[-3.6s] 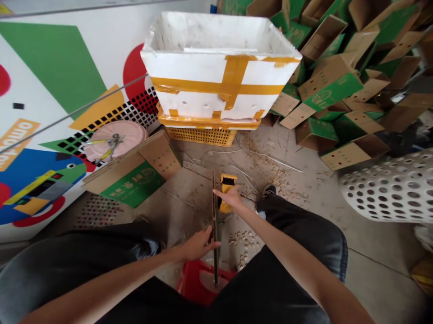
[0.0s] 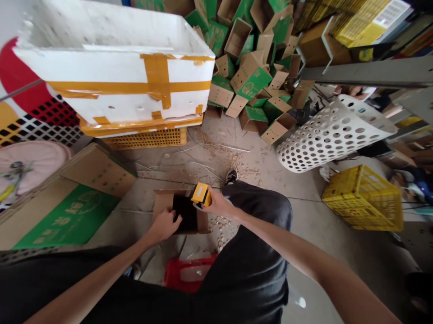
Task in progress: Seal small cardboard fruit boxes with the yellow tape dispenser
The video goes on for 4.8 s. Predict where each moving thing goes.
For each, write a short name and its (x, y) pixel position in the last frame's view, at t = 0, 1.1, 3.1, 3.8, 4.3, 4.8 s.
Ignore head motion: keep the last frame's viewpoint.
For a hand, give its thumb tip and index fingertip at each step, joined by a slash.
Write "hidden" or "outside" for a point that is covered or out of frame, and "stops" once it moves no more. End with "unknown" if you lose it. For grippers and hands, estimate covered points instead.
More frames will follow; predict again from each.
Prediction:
yellow tape dispenser: (200, 195) (215, 175) hidden (189, 202) (176, 202) (174, 202)
left hand: (179, 216)/(174, 220) (181, 200)/(184, 188) unknown
right hand: (202, 209)/(202, 195) (204, 180)/(210, 172) unknown

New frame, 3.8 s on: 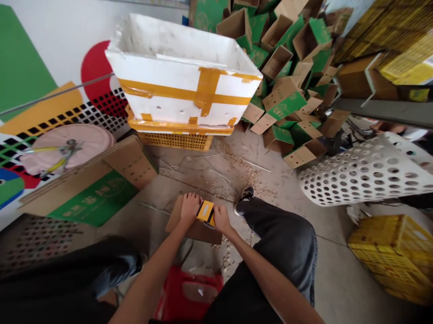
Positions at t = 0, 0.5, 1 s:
yellow tape dispenser: (206, 212) (194, 209) (192, 209)
left hand: (198, 200)/(199, 202) (177, 206)/(173, 204) (174, 201)/(174, 202)
right hand: (206, 205)/(208, 207) (197, 201)/(199, 207) (197, 198)/(196, 206)

